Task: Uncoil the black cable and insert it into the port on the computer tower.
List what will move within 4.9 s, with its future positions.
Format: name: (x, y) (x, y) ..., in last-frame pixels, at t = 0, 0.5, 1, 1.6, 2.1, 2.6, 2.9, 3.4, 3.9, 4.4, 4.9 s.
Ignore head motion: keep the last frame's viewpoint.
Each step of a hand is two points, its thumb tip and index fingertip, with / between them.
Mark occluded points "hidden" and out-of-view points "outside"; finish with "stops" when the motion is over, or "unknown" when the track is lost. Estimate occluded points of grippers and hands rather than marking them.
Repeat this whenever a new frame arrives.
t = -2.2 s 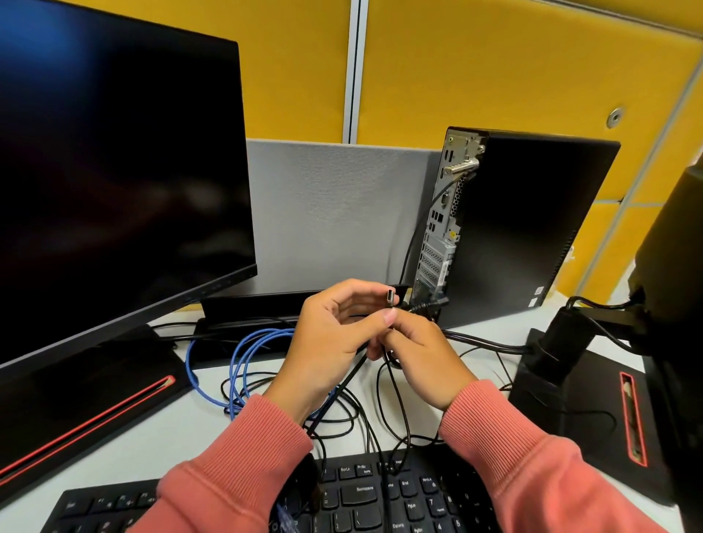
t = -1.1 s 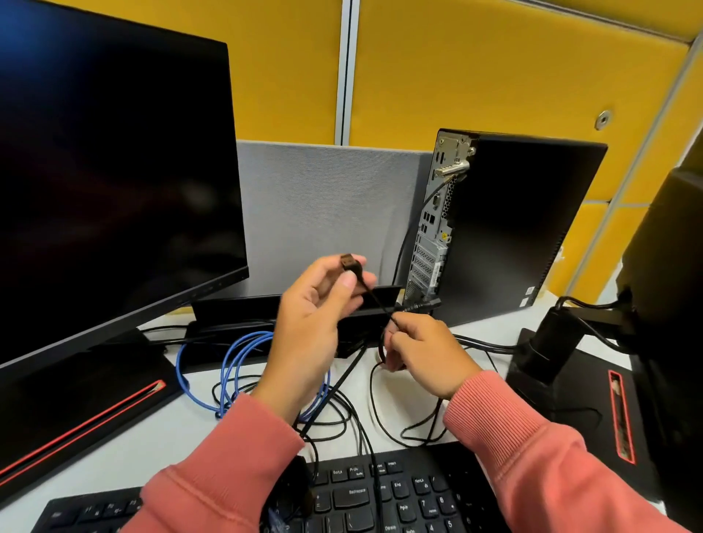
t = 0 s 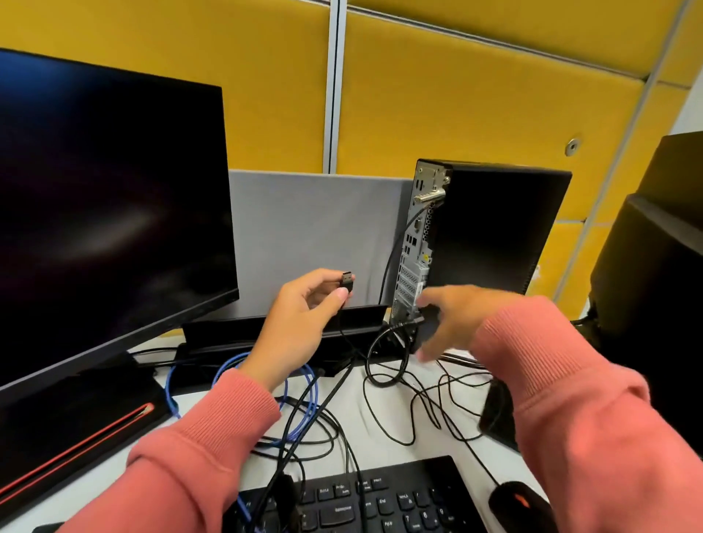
thin black USB mouse cable: (344, 297) (386, 250) (399, 256) stops
left hand: (343, 293)/(355, 280) (389, 258)/(398, 245) (396, 265)/(393, 250) (396, 264)/(400, 256) (398, 261)/(405, 252) (399, 254)/(402, 240) (398, 258)/(395, 254) (396, 254)/(395, 257) stops
right hand: (421, 360)/(418, 311) (464, 156)/(448, 159) (465, 170)/(452, 164) stops

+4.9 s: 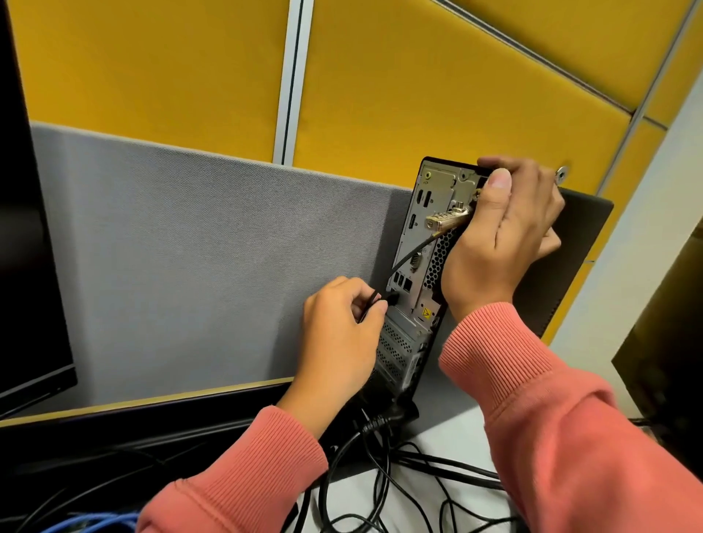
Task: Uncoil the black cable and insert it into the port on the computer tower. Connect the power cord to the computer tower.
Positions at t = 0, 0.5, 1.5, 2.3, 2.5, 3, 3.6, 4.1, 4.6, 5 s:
thin black USB mouse cable: (388, 298) (386, 298) (367, 313) stops
thick black power cord: (371, 424) (371, 424) (371, 424) (371, 424) (371, 424) (337, 411) (318, 380) (297, 371) (309, 373) (297, 355)
left hand: (381, 299)/(380, 311) (379, 301)/(379, 308) (284, 506)/(307, 460) outside (347, 514)/(349, 437) (336, 415)/(326, 442) (318, 381)/(293, 406) (304, 375)/(286, 395) (315, 382)/(302, 395) (304, 361)/(299, 374)
right hand: (509, 179)/(483, 167) (506, 180)/(480, 168) (486, 195)/(503, 159) outside/(387, 516) outside/(387, 521) outside/(386, 525) outside/(336, 482) (361, 495)/(340, 483) (364, 469)/(351, 423) (330, 459)/(337, 442)

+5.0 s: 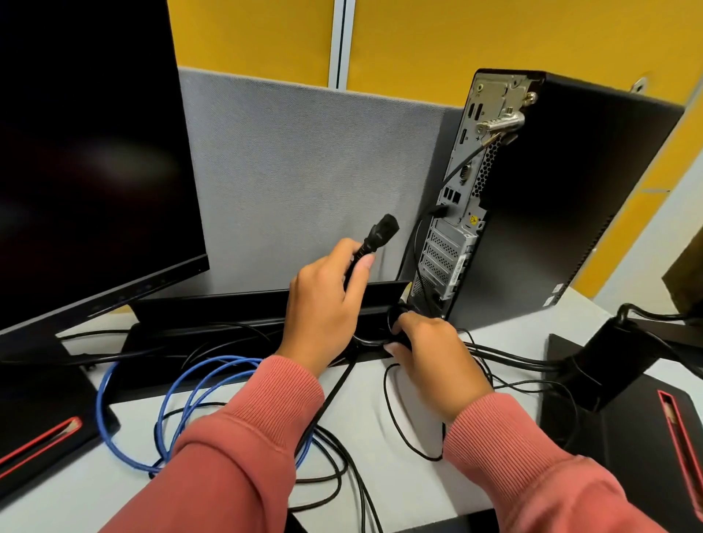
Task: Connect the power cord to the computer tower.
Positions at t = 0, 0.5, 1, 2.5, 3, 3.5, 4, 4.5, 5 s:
thick black power cord: (364, 251) (361, 246) (377, 270) (398, 291) (410, 299) (408, 301) (412, 301) stops
left hand: (369, 255)/(365, 266) (366, 252)/(364, 261) (374, 273)/(383, 264) (393, 284)/(388, 288) (405, 298)/(401, 308) (408, 298)/(404, 309) (413, 304)/(410, 313) (408, 301)/(402, 316) (409, 297)/(405, 309)
right hand: (388, 338)/(393, 328) (389, 331)/(401, 335) (445, 299)/(430, 300) (523, 100)/(527, 68) stops

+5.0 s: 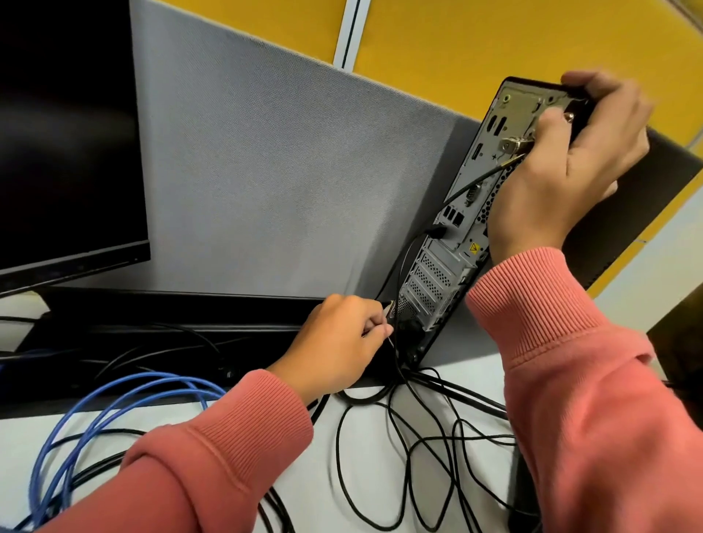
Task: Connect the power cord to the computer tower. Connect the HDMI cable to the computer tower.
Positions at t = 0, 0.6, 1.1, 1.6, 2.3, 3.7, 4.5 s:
left hand: (388, 323)/(381, 336) (391, 324)/(378, 343) (390, 324)/(379, 342) (390, 324)/(380, 339) (394, 328)/(386, 335) (114, 480)/(145, 455) outside
right hand: (557, 115)/(568, 86) (561, 97)/(560, 78) (552, 103)/(562, 80) (554, 105)/(564, 83) (547, 106)/(554, 89) (268, 485)/(254, 442) (355, 413)/(333, 426)

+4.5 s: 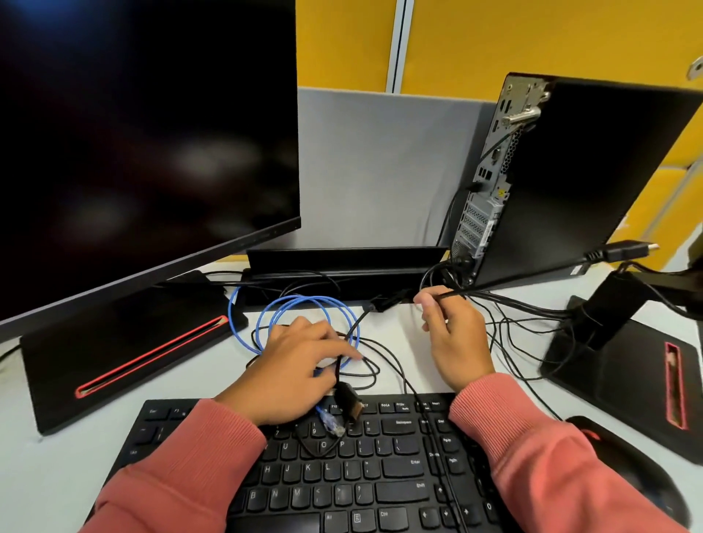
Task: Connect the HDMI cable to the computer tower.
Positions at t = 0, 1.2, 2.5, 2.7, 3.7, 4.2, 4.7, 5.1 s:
black HDMI cable with adapter: (387, 301) (401, 264) (446, 227) (413, 256) (436, 316) (433, 315) (432, 311) (425, 306)
left hand: (333, 362)/(364, 353) (369, 227)/(368, 252) (408, 229)/(430, 223) (338, 192)/(366, 190) (376, 240)/(395, 225) (404, 245)/(415, 238) (446, 211)/(455, 192) (427, 205)/(441, 191)
right hand: (427, 295)/(415, 304) (442, 271)/(425, 289) (458, 210)/(448, 204) (493, 232)/(473, 243) (472, 339)/(508, 290) (435, 217)/(439, 173) (456, 197)/(458, 184) (457, 199)/(457, 169)

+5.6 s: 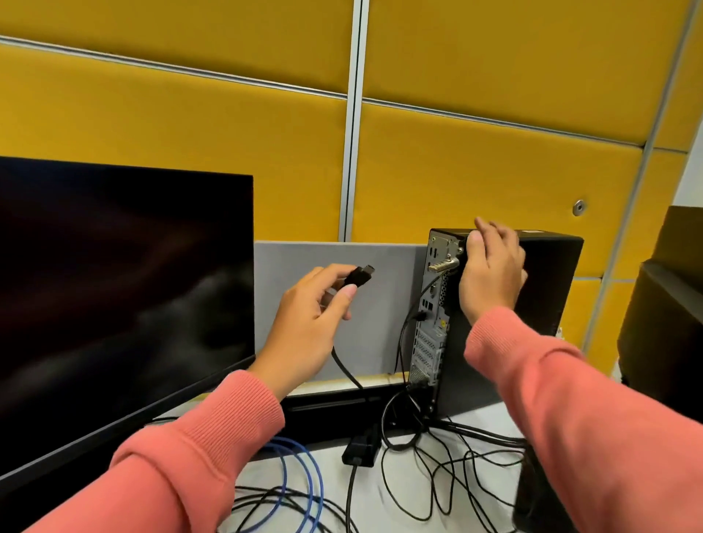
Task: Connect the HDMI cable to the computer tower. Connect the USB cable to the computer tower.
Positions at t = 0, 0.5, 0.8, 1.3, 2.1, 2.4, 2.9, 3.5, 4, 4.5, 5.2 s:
black HDMI cable with adapter: (361, 448) (362, 459) (381, 421) (379, 388) (375, 388) (375, 390) (375, 390) (376, 399) (356, 453) (356, 440) (356, 440)
left hand: (350, 287)/(366, 274) (389, 272)/(396, 258) (408, 264)/(411, 257) (413, 254)/(418, 247) (412, 253)/(424, 240) (413, 255)/(422, 239) (413, 252)/(420, 242) (415, 255)/(423, 241) (405, 275)/(424, 244) (361, 359)/(381, 329) outside/(347, 504)
right hand: (477, 231)/(476, 217) (471, 242)/(462, 233) (470, 243)/(463, 232) (469, 243)/(460, 234) (468, 242)/(459, 232) (470, 242)/(460, 233) (469, 241)/(459, 233) (469, 241)/(459, 233) (467, 240)/(458, 236) (454, 296)/(457, 271) outside

